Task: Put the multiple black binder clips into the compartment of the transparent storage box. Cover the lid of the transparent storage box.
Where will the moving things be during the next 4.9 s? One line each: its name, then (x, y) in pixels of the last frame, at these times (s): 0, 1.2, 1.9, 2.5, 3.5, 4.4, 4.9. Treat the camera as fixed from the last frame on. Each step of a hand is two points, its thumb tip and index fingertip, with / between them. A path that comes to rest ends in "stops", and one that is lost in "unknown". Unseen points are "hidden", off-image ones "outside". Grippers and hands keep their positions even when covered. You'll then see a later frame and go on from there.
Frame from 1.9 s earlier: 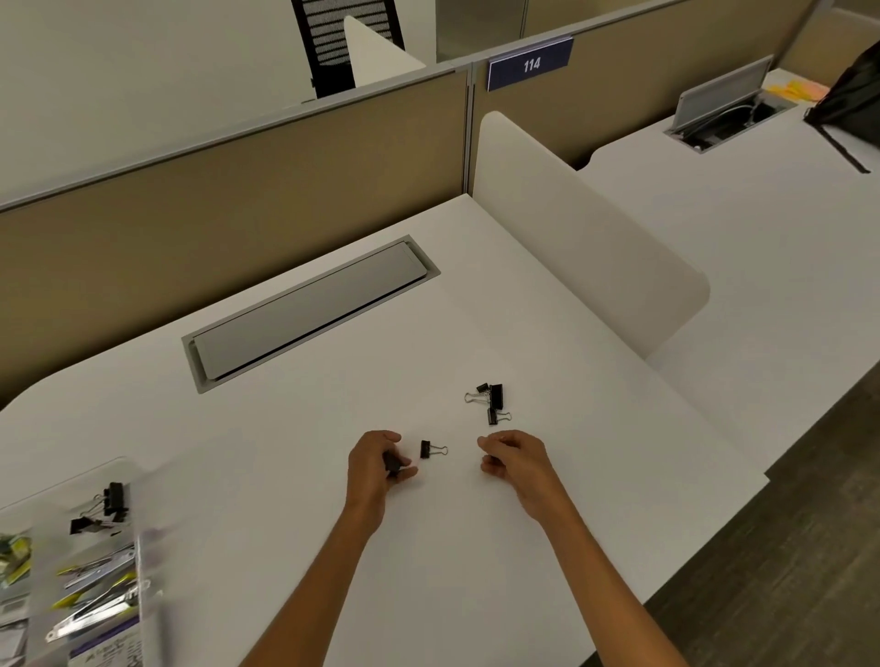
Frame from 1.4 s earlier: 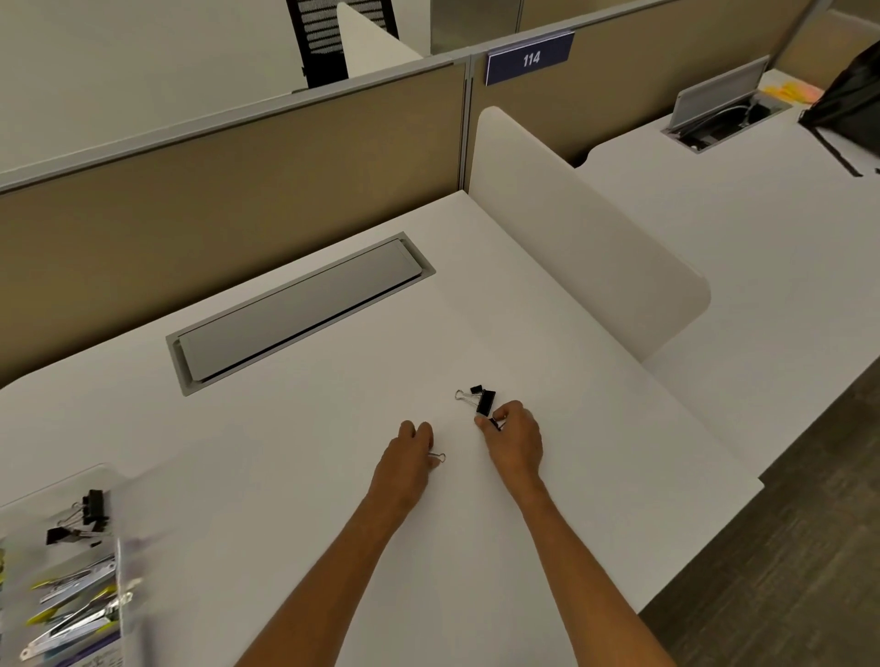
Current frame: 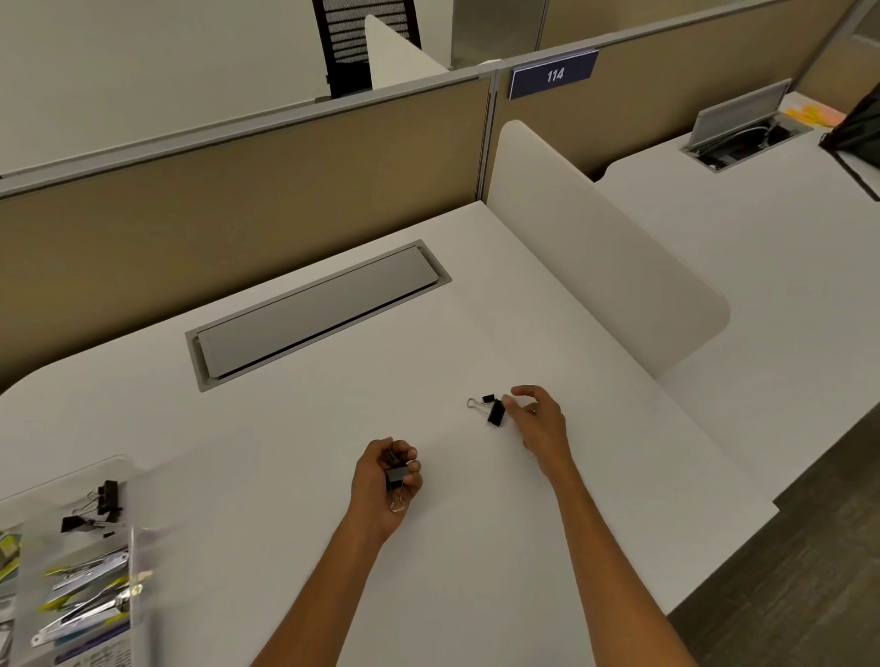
black binder clip: (397, 477) hidden (309, 455) (52, 558) hidden hidden hidden
large black binder clip: (495, 411) (554, 449) (380, 450) (114, 517) hidden hidden hidden
transparent compartment storage box: (41, 584) (41, 584) (41, 584) (41, 584) (41, 584) (48, 624) (52, 619)
left hand: (398, 444)/(408, 451) (490, 393)/(484, 403) (292, 413)/(300, 425) outside/(23, 512) (11, 508)/(41, 505) outside outside
right hand: (498, 405)/(511, 398) (559, 455)/(545, 442) (386, 419)/(360, 424) (156, 460)/(89, 485) (97, 438)/(106, 481) (120, 610)/(156, 582) (136, 581)/(152, 577)

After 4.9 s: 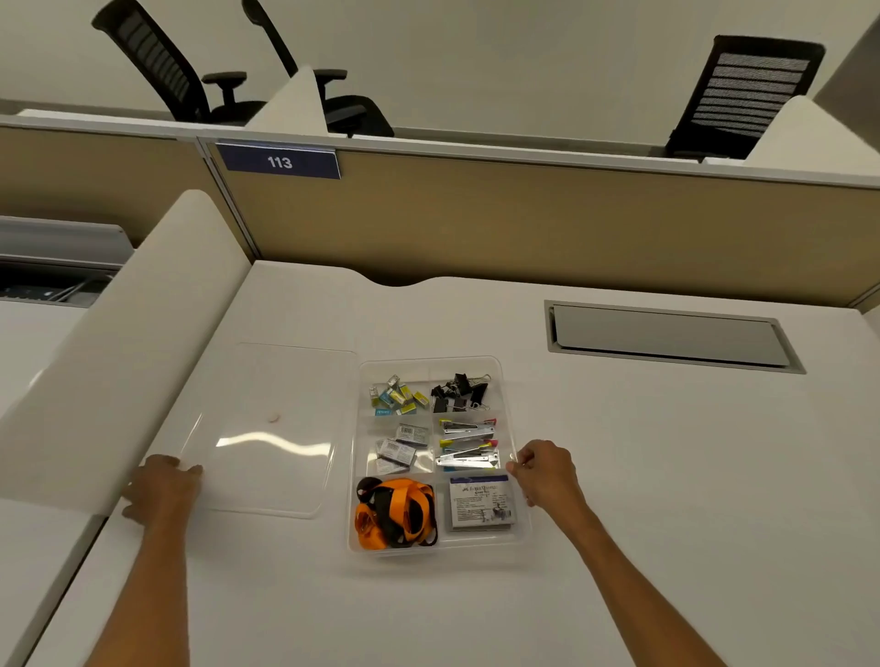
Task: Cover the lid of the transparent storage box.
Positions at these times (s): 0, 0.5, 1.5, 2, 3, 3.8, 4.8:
transparent plastic lid: (267, 428) (270, 426) (282, 415) (401, 422) (436, 440) stops
left hand: (195, 477)/(173, 471) (163, 500)/(165, 474) (207, 418)/(211, 426) (456, 489)/(451, 485) (350, 454)/(351, 448) (367, 455)/(362, 390) (417, 419)/(385, 373)
right hand: (509, 464)/(520, 470) (515, 469)/(525, 479) (510, 475)/(528, 488) (488, 404)/(461, 425) (508, 460)/(518, 458) (501, 455)/(534, 403) (461, 430)/(510, 386)

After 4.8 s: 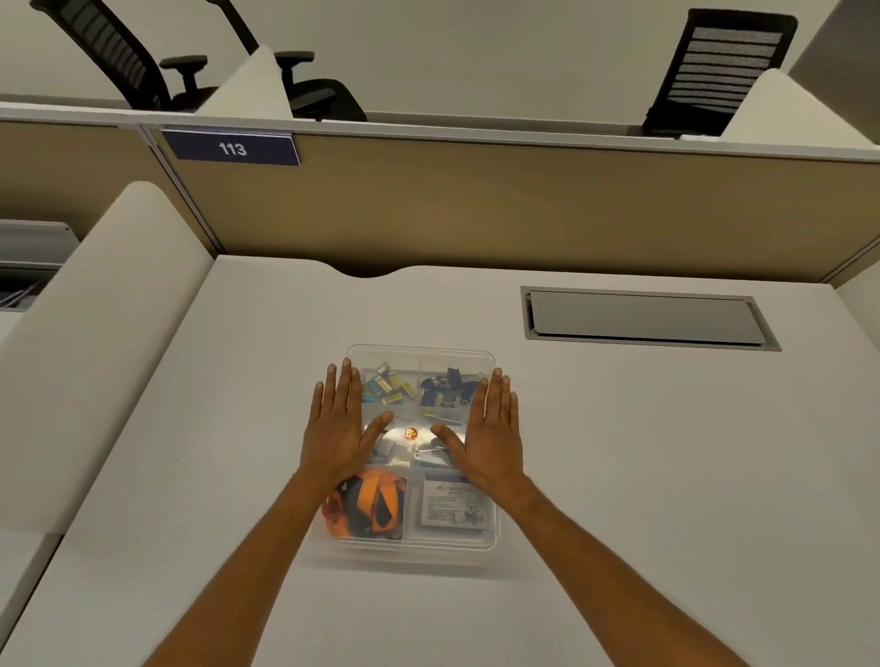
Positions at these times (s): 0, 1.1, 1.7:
left hand: (388, 416)/(355, 370) (406, 423)/(372, 369) (406, 425)/(370, 370)
right hand: (434, 426)/(484, 378) (412, 429)/(462, 373) (413, 428)/(462, 374)

